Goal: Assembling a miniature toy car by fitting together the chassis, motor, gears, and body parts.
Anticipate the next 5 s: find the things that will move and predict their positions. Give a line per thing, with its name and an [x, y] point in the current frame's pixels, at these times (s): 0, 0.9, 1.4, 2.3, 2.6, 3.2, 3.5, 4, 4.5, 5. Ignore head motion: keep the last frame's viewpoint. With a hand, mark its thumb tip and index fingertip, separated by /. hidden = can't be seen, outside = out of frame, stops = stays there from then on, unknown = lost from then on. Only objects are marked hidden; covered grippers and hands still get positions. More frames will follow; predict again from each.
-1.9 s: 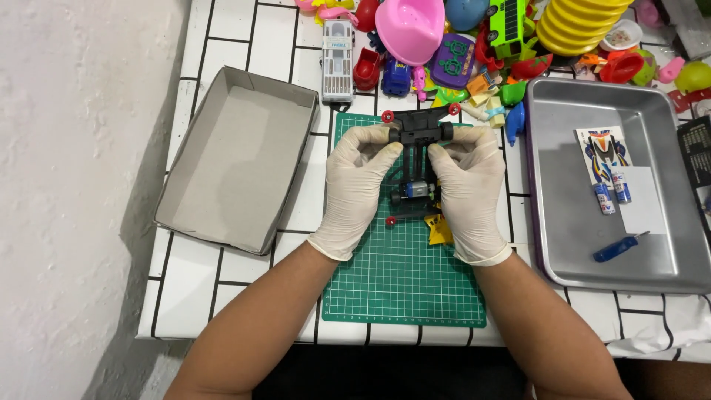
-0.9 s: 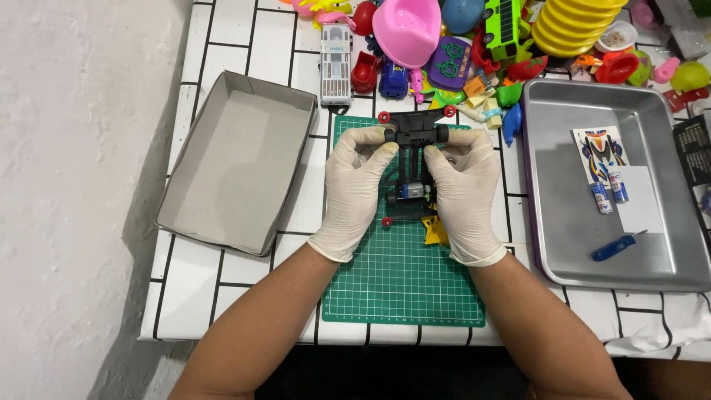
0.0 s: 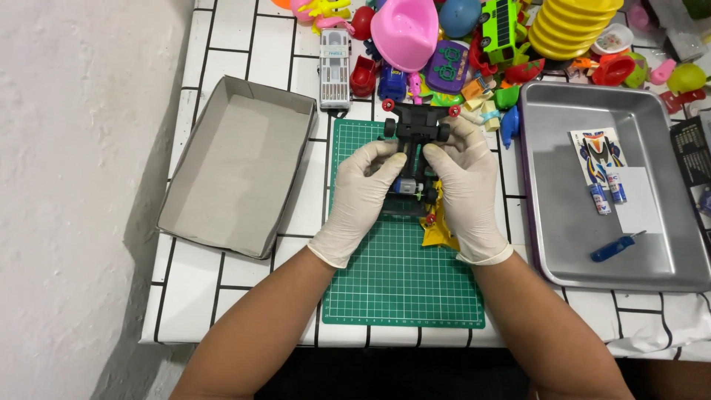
right hand: [420, 143]/[441, 121] [455, 131]/[465, 115] [457, 133]/[463, 121] [438, 135]/[462, 107] [456, 141]/[461, 121] [455, 144]/[460, 116] [450, 152]/[459, 110] [451, 146]/[456, 113] [435, 134]/[453, 108] [446, 133]/[457, 107]

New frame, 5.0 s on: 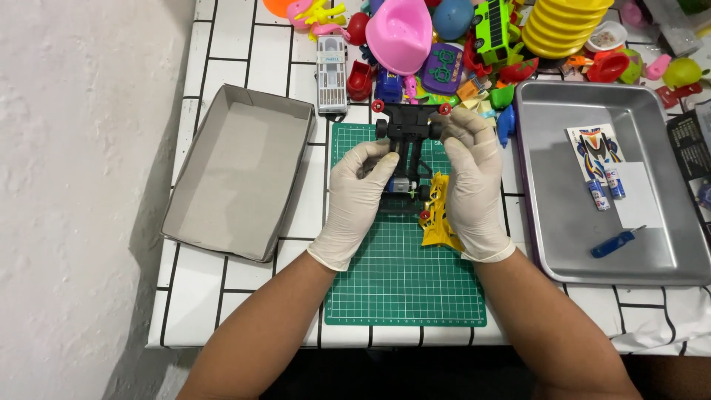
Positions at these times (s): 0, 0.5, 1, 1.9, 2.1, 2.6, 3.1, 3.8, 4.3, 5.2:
black toy car chassis with red rollers: [405, 157] [405, 156] [406, 156] [406, 157] [406, 157] [413, 165] [413, 167] [411, 169] [405, 180] [402, 179]
left hand: [400, 152]/[395, 149] [401, 153]/[397, 150] [400, 152]/[396, 149] [401, 153]/[397, 148] [404, 154]/[397, 148] [414, 164]/[406, 158] [414, 165]/[408, 158] [414, 171]/[406, 155] [410, 163]/[406, 153] [400, 158]/[395, 146]
right hand: [443, 135]/[452, 109] [444, 145]/[451, 112] [435, 152]/[435, 120] [455, 150]/[457, 121] [433, 147]/[470, 109] [426, 151]/[436, 114] [427, 151]/[432, 118] [427, 155]/[427, 128] [417, 164]/[415, 147] [401, 155]/[404, 152]

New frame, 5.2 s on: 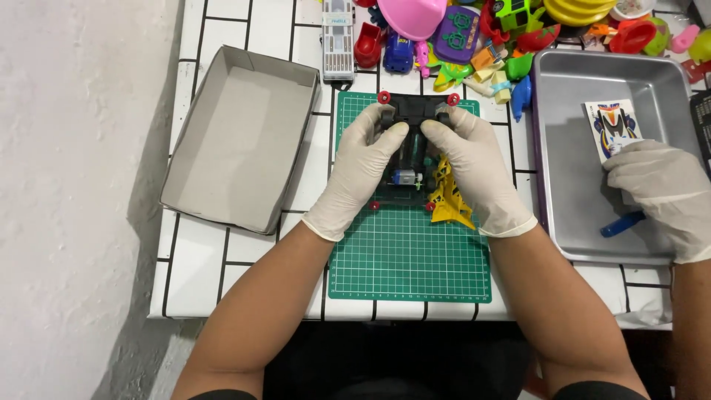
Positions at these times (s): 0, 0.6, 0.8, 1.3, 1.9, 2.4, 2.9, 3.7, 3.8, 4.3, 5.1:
black toy car chassis with red rollers: [411, 148] [414, 148] [415, 150] [424, 138] [417, 130] [381, 105] stops
left hand: [410, 125]/[405, 113] [410, 130]/[404, 117] [412, 132]/[407, 116] [424, 139]/[417, 117] [418, 127]/[411, 112] [381, 104]/[372, 89] [382, 110]/[372, 94] [382, 109]/[372, 96] [382, 110]/[372, 96] [376, 102]/[369, 94] [374, 106]/[372, 104]
right hand: [412, 121]/[414, 119] [420, 129]/[424, 111] [421, 138]/[428, 119] [437, 109]/[443, 93] [417, 118]/[462, 86] [415, 145]/[419, 100] [426, 118]/[413, 121] [430, 126]/[419, 117] [434, 129]/[421, 119] [407, 143]/[414, 119] [408, 144]/[405, 129]

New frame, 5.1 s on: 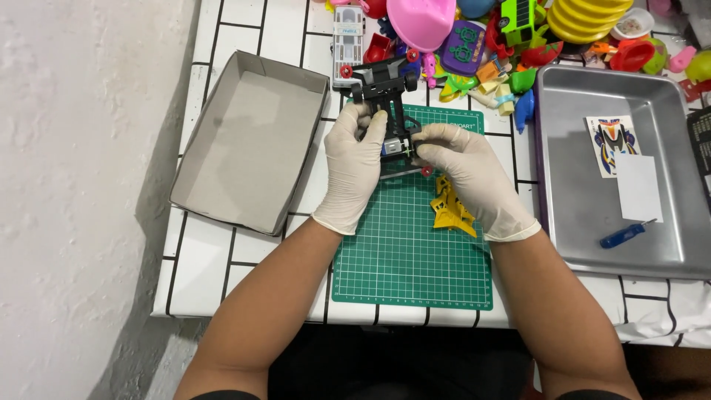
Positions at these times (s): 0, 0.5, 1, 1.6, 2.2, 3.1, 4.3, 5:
left hand: [383, 113]/[381, 111] [381, 112]/[379, 110] [380, 112]/[378, 111] [380, 114]/[378, 113] [387, 111]/[379, 101] [387, 110]/[377, 102] [390, 112]/[380, 104] [395, 108]/[382, 85]
right hand: [415, 152]/[412, 137] [415, 151]/[412, 136] [414, 157]/[413, 137] [411, 158]/[409, 138] [440, 123]/[427, 149] [420, 147]/[416, 130] [422, 137]/[419, 142] [424, 146]/[418, 136]

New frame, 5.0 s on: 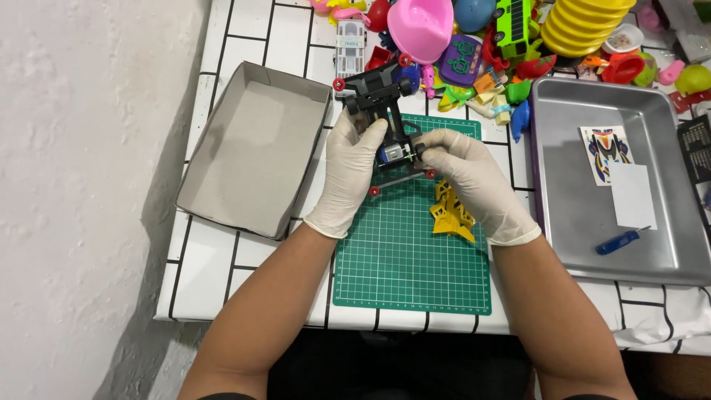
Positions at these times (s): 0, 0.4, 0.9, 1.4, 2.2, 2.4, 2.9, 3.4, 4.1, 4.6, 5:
black toy car chassis with red rollers: [387, 122] [386, 125] [389, 130] [389, 130] [392, 130] [391, 131] [397, 135] [407, 147] [412, 152] stops
left hand: [396, 116]/[383, 95] [395, 120]/[382, 93] [395, 128]/[381, 96] [397, 127]/[383, 101] [393, 125]/[384, 108] [394, 125]/[385, 106] [403, 131]/[395, 111] [409, 143]/[405, 128] [413, 148]/[406, 140] stops
right hand: [424, 154]/[418, 143] [427, 143]/[410, 147] [426, 154]/[412, 160] [427, 157]/[415, 162] [427, 143]/[420, 146] [421, 158]/[417, 153] [433, 138]/[421, 141] [438, 134]/[444, 117] [443, 132]/[464, 105] [460, 133]/[458, 119] [449, 132]/[465, 108]

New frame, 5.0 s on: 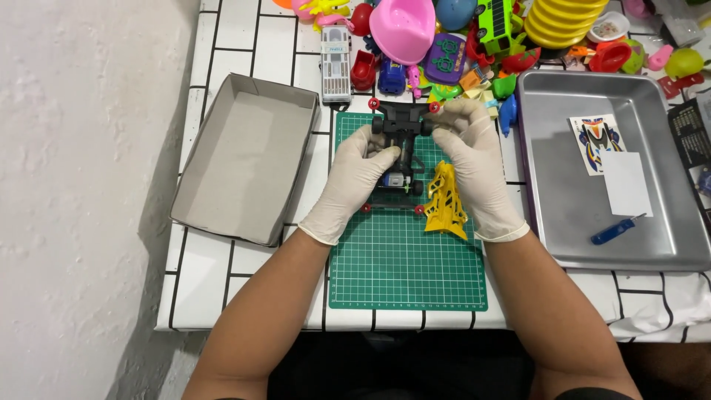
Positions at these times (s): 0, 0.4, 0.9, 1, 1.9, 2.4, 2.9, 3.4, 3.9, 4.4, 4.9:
black toy car chassis with red rollers: [398, 153] [398, 152] [398, 151] [399, 151] [398, 152] [397, 153] [400, 161] [399, 157] [401, 163] [409, 175] [392, 149]
left hand: [398, 151]/[393, 143] [397, 150]/[391, 142] [398, 149]/[393, 141] [398, 148]/[393, 141] [398, 148]/[393, 141] [398, 148]/[392, 140] [404, 156]/[397, 148] [401, 152]/[394, 146] [402, 158]/[395, 153] [413, 173]/[407, 166] [394, 145]/[387, 136]
right hand: [433, 132]/[447, 107] [443, 120]/[443, 113] [443, 136]/[442, 116] [444, 136]/[444, 112] [450, 139]/[454, 83] [447, 139]/[438, 105] [438, 124]/[439, 100] [438, 123]/[444, 104] [465, 127]/[460, 98] [427, 150]/[419, 104] [446, 140]/[436, 106]

